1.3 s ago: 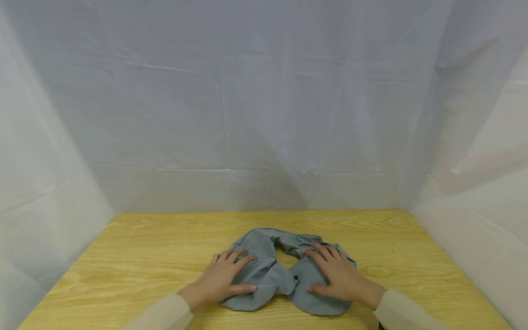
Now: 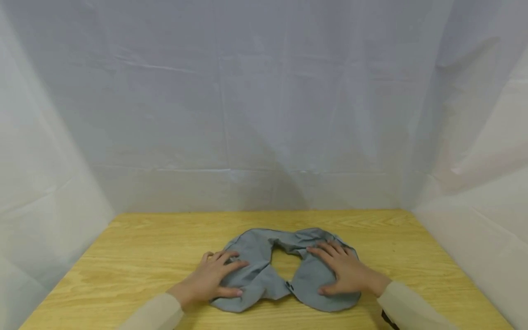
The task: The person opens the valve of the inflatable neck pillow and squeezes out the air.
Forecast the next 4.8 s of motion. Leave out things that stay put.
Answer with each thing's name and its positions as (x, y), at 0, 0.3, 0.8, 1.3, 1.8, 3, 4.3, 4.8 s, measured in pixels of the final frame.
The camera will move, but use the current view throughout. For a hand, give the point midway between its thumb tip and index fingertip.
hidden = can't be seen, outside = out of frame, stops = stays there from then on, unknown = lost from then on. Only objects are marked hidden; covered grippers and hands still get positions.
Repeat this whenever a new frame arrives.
left hand: (241, 272) (238, 273) (236, 273) (244, 268) (250, 271) (244, 276) (234, 282) (232, 282)

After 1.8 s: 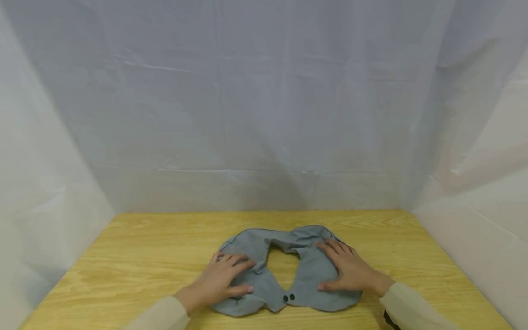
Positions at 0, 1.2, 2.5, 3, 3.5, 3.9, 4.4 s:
left hand: (249, 271) (244, 275) (233, 281) (232, 281) (231, 287) (227, 287) (235, 278)

